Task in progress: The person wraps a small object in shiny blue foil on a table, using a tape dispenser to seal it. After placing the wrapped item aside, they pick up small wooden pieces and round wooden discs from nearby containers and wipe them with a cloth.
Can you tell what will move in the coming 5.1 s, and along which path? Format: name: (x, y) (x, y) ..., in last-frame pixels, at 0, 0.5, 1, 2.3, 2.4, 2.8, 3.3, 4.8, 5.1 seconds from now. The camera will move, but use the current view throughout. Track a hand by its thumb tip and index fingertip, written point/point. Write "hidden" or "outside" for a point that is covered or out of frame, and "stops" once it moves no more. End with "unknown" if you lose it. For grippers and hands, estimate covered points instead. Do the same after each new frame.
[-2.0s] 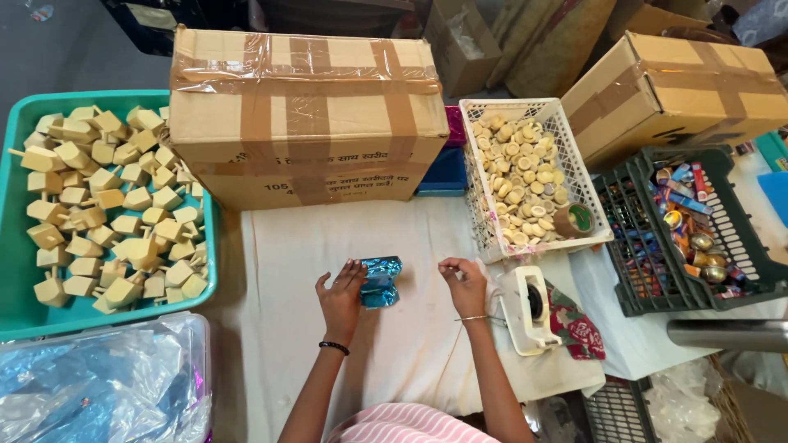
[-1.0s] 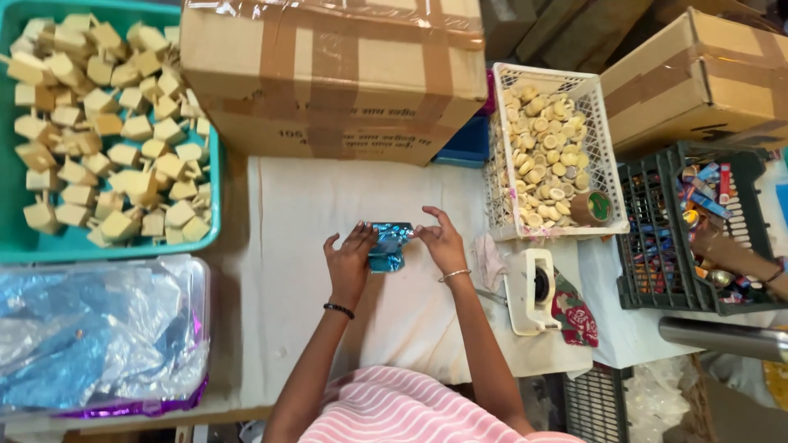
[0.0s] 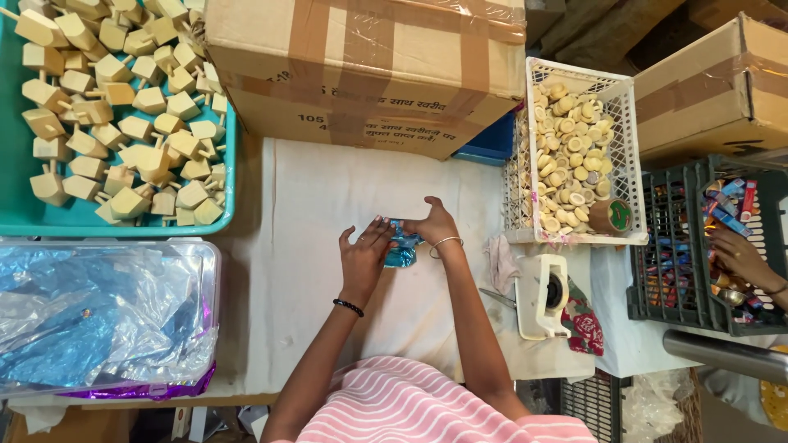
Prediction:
box wrapped in shiny blue foil: (400, 242) (400, 243) (401, 243) (387, 217) (387, 217) (382, 210) (403, 217) (414, 249) (415, 247)
left hand: (395, 242)/(394, 227) (393, 243)/(394, 230) (391, 243)/(394, 230) (353, 224)/(333, 206) (352, 231)/(330, 219) (381, 231)/(362, 222) (399, 227)/(372, 219) (402, 256)/(391, 228) (408, 252)/(397, 232)
right hand: (403, 224)/(427, 200) (404, 233)/(422, 207) (404, 235)/(418, 222) (409, 254)/(408, 264) (415, 255)/(424, 264) (394, 228)/(406, 208) (425, 251)/(433, 221) (452, 241)/(454, 219) (417, 262)/(441, 220)

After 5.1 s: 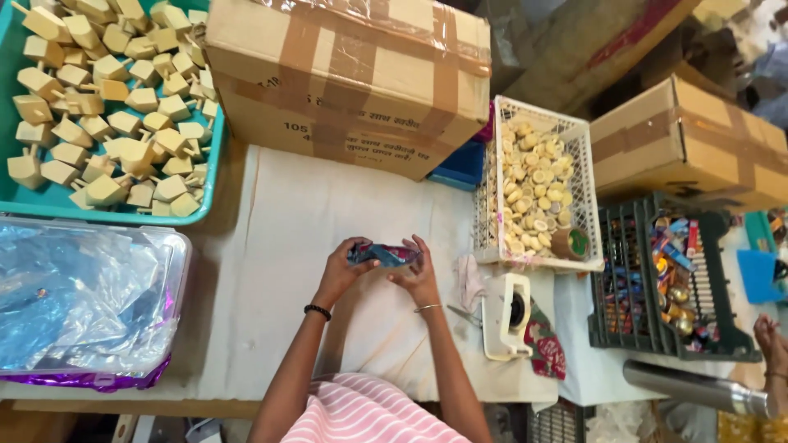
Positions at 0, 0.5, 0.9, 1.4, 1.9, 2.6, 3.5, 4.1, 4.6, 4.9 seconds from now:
box wrapped in shiny blue foil: (383, 255) (378, 249) (391, 247) (376, 250) (372, 252) (369, 246) (365, 248) (378, 260) (384, 257) (364, 254)
left hand: (378, 263)/(369, 244) (363, 251)/(363, 243) (390, 266)/(393, 251) (373, 291)/(377, 260) (375, 285)/(379, 258) (381, 274)/(384, 245) (380, 275)/(381, 247) (373, 290)/(380, 260) (381, 283)/(382, 263) (332, 243)/(343, 235)
right hand: (386, 275)/(411, 236) (388, 248)/(392, 241) (379, 249)/(382, 244) (382, 249)/(385, 243) (399, 248)/(398, 237) (403, 255)/(405, 244) (396, 259)/(387, 248) (396, 243)/(394, 226) (394, 260)/(401, 262) (381, 255)/(383, 253)

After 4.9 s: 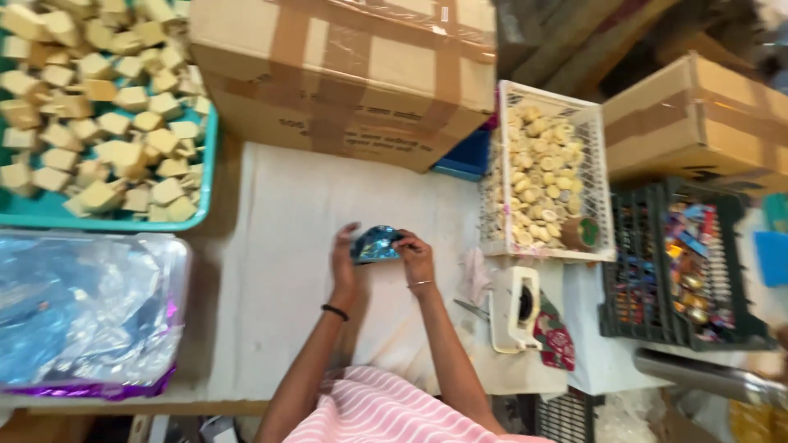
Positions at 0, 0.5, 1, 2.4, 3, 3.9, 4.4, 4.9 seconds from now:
box wrapped in shiny blue foil: (377, 245) (385, 249) (381, 258) (392, 250) (389, 237) (391, 241) stops
left hand: (344, 234)/(355, 226) (366, 246)/(368, 240) (376, 256)/(379, 247) (384, 255)/(379, 242) (377, 251)/(380, 241) (378, 254)/(383, 245) (375, 260)/(388, 248) (370, 262)/(384, 246)
right hand: (394, 246)/(396, 243) (398, 249)/(406, 235) (402, 261)/(393, 250) (402, 252)/(402, 242) (396, 238)/(400, 240) (532, 334)/(536, 330) (527, 336)/(525, 334) (531, 341)/(525, 340)

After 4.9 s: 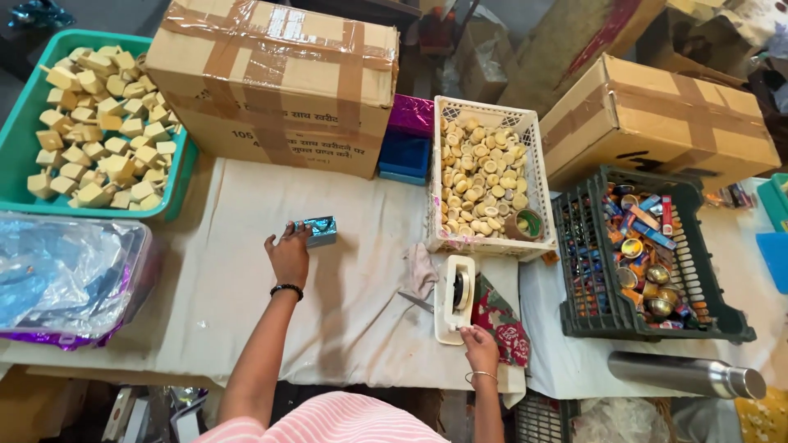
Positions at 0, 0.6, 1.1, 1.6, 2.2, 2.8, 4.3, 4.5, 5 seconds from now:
right hand: (462, 327)/(462, 330) (462, 337)/(463, 342) (463, 340)/(466, 341) (478, 366)/(482, 365) (389, 296)/(405, 281) (330, 223)/(350, 210) (316, 237)/(341, 222) (318, 236)/(344, 223) (327, 268)/(342, 248)

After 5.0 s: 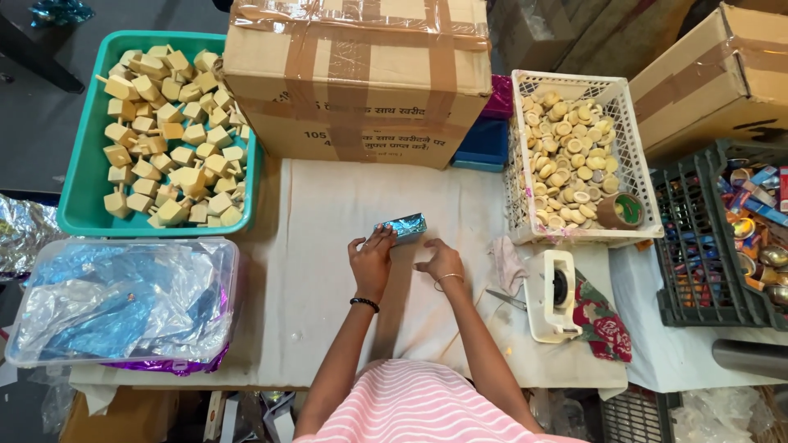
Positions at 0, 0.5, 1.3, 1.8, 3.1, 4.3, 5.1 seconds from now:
box wrapped in shiny blue foil: (404, 228) (408, 229) (521, 165) (503, 131) (499, 122) (483, 136) (483, 136)
left hand: (386, 241)/(394, 235) (391, 246)/(380, 213) (520, 192)/(534, 175) (515, 156)/(517, 153) (511, 151)/(516, 144) (423, 300)/(419, 278) (304, 333)/(284, 328)
right hand: (416, 268)/(428, 245) (433, 262)/(447, 234) (469, 289)/(486, 267) (465, 287)/(481, 264) (461, 289)/(477, 266) (466, 286)/(479, 265) (490, 253)/(503, 237)

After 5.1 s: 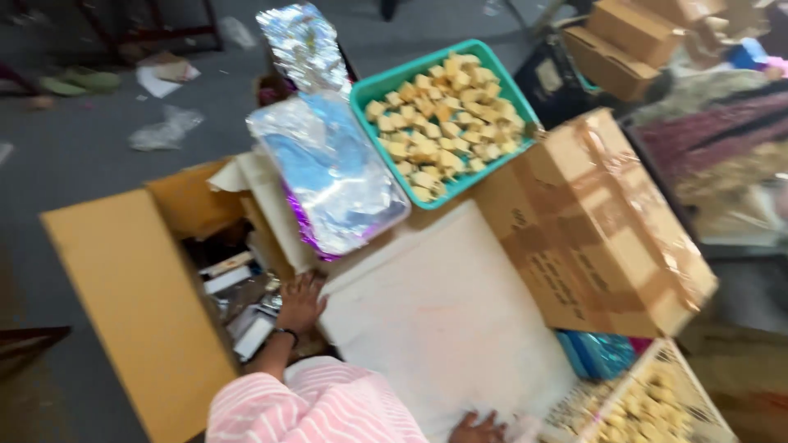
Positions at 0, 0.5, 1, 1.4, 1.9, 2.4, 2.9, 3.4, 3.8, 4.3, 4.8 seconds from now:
small pale pink cloth: (523, 427) (523, 427) (523, 427) (523, 427) (479, 408) (470, 351) (471, 356) (470, 355) (471, 351) (473, 353) (472, 343)
small wooden spinning top: hidden hidden hidden hidden hidden hidden hidden hidden (412, 144) (426, 144) (453, 273)
left hand: (326, 297)/(320, 279) (283, 318)/(255, 301) (288, 375)/(284, 370) (214, 350)/(223, 350) (389, 223)/(401, 212) (414, 179)/(415, 169) (417, 179)/(436, 152) (414, 160)/(419, 152) (417, 166)/(425, 151) (431, 146)/(429, 136) (446, 279)/(451, 276)

